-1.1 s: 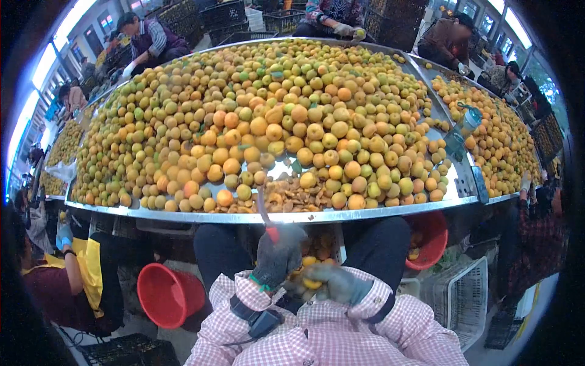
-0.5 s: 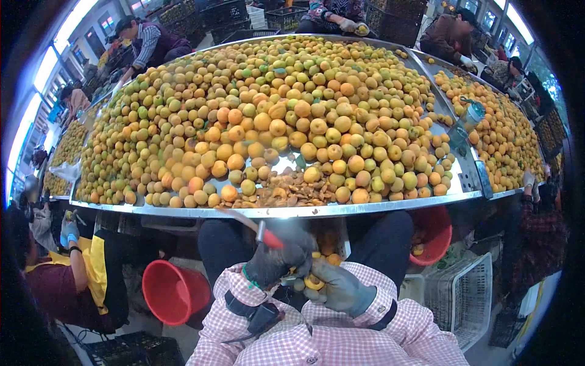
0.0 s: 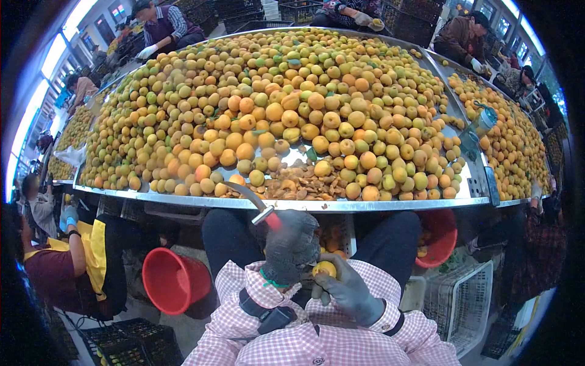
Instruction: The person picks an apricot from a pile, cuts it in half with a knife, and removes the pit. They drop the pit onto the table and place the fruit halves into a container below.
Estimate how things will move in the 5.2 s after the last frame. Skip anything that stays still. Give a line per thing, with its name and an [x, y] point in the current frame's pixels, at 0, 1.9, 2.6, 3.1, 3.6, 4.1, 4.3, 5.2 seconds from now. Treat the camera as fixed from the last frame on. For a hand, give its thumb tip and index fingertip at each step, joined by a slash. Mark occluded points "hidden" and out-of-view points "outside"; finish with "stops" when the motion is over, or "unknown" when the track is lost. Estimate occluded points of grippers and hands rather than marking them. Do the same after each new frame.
red-handled curved knife: [262, 213] [244, 214] [246, 223] [262, 224] [286, 227] [315, 230] [320, 245] [329, 252]
cut apricot half: [324, 271] [310, 261] hidden hidden hidden hidden hidden hidden
yellow-orange apricot: [320, 144] [320, 144] [320, 144] [324, 189] [327, 252] [354, 240] [351, 244] [344, 264]
left hand: [314, 234]/[312, 228] [275, 215]/[279, 220] [260, 220]/[268, 226] [280, 225]/[285, 230] [322, 252]/[319, 242] [322, 254]/[314, 248] [323, 256]/[313, 244] [317, 264]/[317, 248]
right hand: [315, 277]/[314, 263] [310, 248]/[304, 253] [307, 203]/[303, 192] [316, 146]/[318, 137] [318, 245]/[316, 238] [368, 241]/[349, 235] [369, 244]/[348, 232] [335, 268]/[342, 244]

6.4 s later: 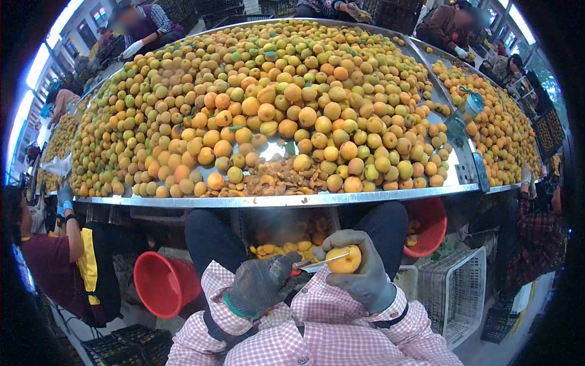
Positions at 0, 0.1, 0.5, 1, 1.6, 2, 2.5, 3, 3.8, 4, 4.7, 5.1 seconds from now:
red-handled curved knife: [311, 265] [310, 267] [306, 274] [309, 267] [304, 244] [297, 239] [300, 238] [259, 224] [309, 267] [308, 267] [304, 249] [302, 251]
yellow-orange apricot: [344, 259] [341, 259] [335, 261] [332, 260] [327, 238] [317, 229] [316, 226] [331, 224] [336, 259] [336, 260] [328, 242] [324, 249]
left hand: [303, 280]/[294, 258] [302, 283]/[292, 260] [302, 286]/[295, 267] [303, 278]/[296, 262] [291, 256]/[288, 243] [295, 255]/[284, 238] [297, 253]/[287, 238] [276, 238]/[270, 230] [293, 274]/[297, 252] [291, 270]/[295, 251] [293, 260]/[287, 244] [293, 262]/[293, 239]
right hand: [325, 282]/[334, 241] [325, 283]/[332, 242] [321, 284]/[326, 244] [312, 284]/[322, 243] [317, 252]/[320, 220] [320, 242]/[313, 215] [310, 238]/[306, 214] [332, 245]/[334, 201] [321, 277]/[326, 242] [319, 279]/[325, 244] [317, 262]/[326, 221] [334, 273]/[319, 224]

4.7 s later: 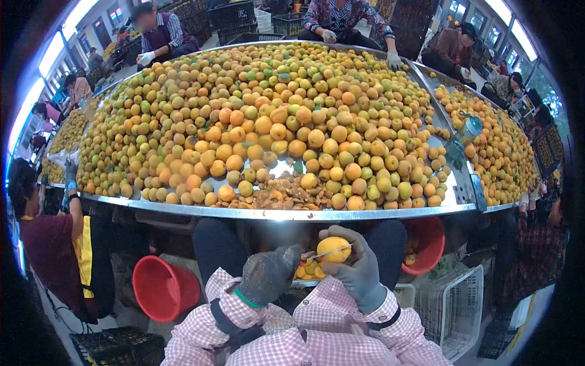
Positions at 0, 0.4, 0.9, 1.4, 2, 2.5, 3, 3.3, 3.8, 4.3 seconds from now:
red-handled curved knife: [310, 258] [308, 258] [297, 248] [326, 255] [325, 284] [301, 257] [308, 265] [315, 284] [294, 239] [311, 279]
yellow-orange apricot: [334, 250] [331, 254] [333, 238] [326, 255] [317, 280] [314, 258] [320, 256] [319, 273] [314, 259] [324, 272]
left hand: [299, 268]/[295, 252] [300, 268]/[301, 247] [304, 258]/[295, 246] [327, 275]/[318, 244] [317, 293]/[321, 266] [317, 256]/[318, 246] [321, 283]/[319, 240] [308, 293]/[328, 264] [311, 252]/[311, 239] [327, 293]/[333, 255]
right hand: [323, 267]/[332, 231] [339, 274]/[326, 232] [349, 240]/[331, 226] [319, 251]/[316, 240] [316, 256]/[302, 253] [319, 233]/[304, 237] [329, 231]/[307, 241] [318, 254]/[312, 259] [319, 245]/[319, 232] [308, 265]/[319, 255]

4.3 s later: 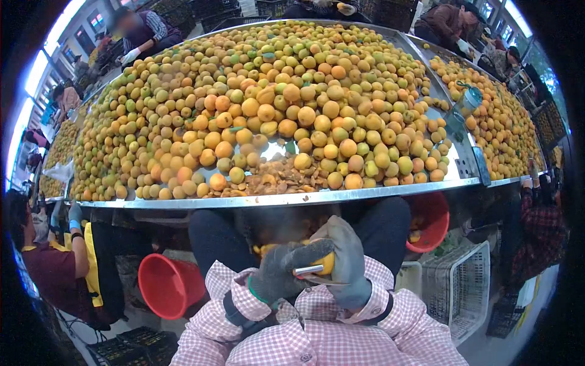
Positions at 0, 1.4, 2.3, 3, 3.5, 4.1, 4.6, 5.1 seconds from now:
red-handled curved knife: [307, 270] [258, 214] [242, 220] [231, 218] [244, 228] [227, 238] [233, 232] [237, 237]
yellow-orange apricot: [321, 261] [322, 247] [299, 279] [298, 270] [307, 274] [307, 273] [305, 276] [300, 280]
left hand: [325, 283]/[329, 243] [265, 221]/[294, 227] [274, 241]/[284, 230] [264, 221]/[271, 220] [280, 243]/[292, 227] [235, 228]/[254, 231] [250, 223]/[268, 238] [251, 231]/[268, 245]
right hand: [303, 255]/[314, 243] [318, 234]/[311, 233] [294, 262]/[278, 264] [291, 271]/[285, 254] [292, 274]/[293, 262] [296, 281]/[298, 260] [294, 285]/[296, 268] [289, 293]/[289, 274]

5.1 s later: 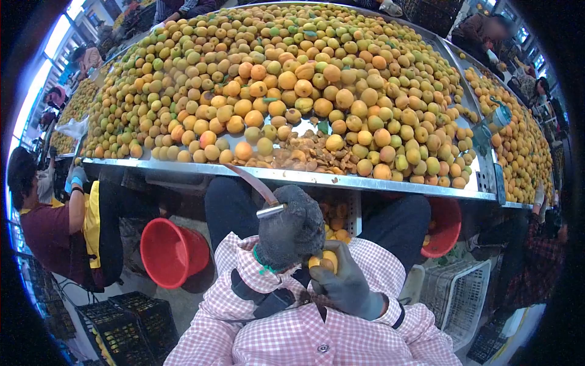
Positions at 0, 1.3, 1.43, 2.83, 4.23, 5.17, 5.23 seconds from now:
red-handled curved knife: [271, 208] [234, 119] [221, 139] hidden [345, 223] [338, 254] [338, 253]
yellow-orange apricot: [324, 264] [314, 182] [309, 208] hidden hidden hidden hidden
orange apricot: [323, 107] [323, 107] [323, 107] [344, 212] [361, 231] [380, 245] [380, 243]
left hand: [290, 203]/[303, 222] [265, 111]/[264, 108] [243, 124]/[247, 127] [338, 226]/[326, 208] [348, 244]/[343, 220] [332, 265]/[332, 241] [332, 265]/[333, 243]
right hand: [310, 277]/[314, 256] [313, 168]/[305, 172] [305, 195]/[302, 196] [335, 204]/[334, 200] [346, 241]/[361, 216] [361, 273]/[378, 224] [361, 272]/[377, 223]

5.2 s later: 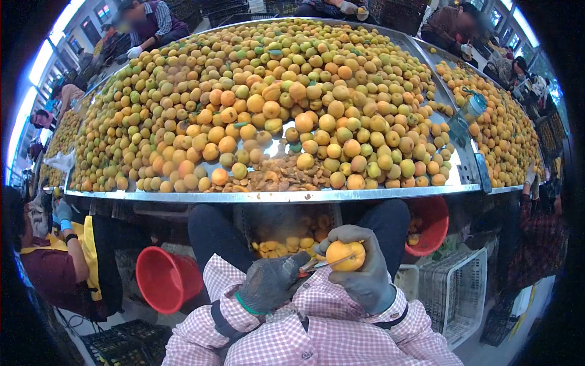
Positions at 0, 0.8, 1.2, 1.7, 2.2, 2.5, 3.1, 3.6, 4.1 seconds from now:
red-handled curved knife: [313, 267] [314, 243] [310, 238] [313, 233] [310, 232] [304, 230] [309, 248] [317, 279] [307, 269]
orange apricot: [346, 255] [340, 234] [334, 230] [330, 223] [324, 220] [316, 221] [320, 247] [310, 280] [311, 269]
left hand: [309, 279]/[307, 257] [311, 259]/[297, 249] [309, 255]/[297, 238] [311, 250]/[301, 231] [309, 251]/[297, 231] [302, 245]/[293, 230] [313, 269]/[304, 227] [312, 295]/[321, 252] [314, 289]/[311, 256]
right hand: [329, 284]/[341, 237] [336, 253]/[338, 210] [323, 246]/[338, 207] [328, 229]/[332, 206] [329, 225]/[323, 205] [324, 223]/[313, 208] [335, 224]/[313, 228] [323, 245]/[296, 257] [314, 252]/[304, 253]

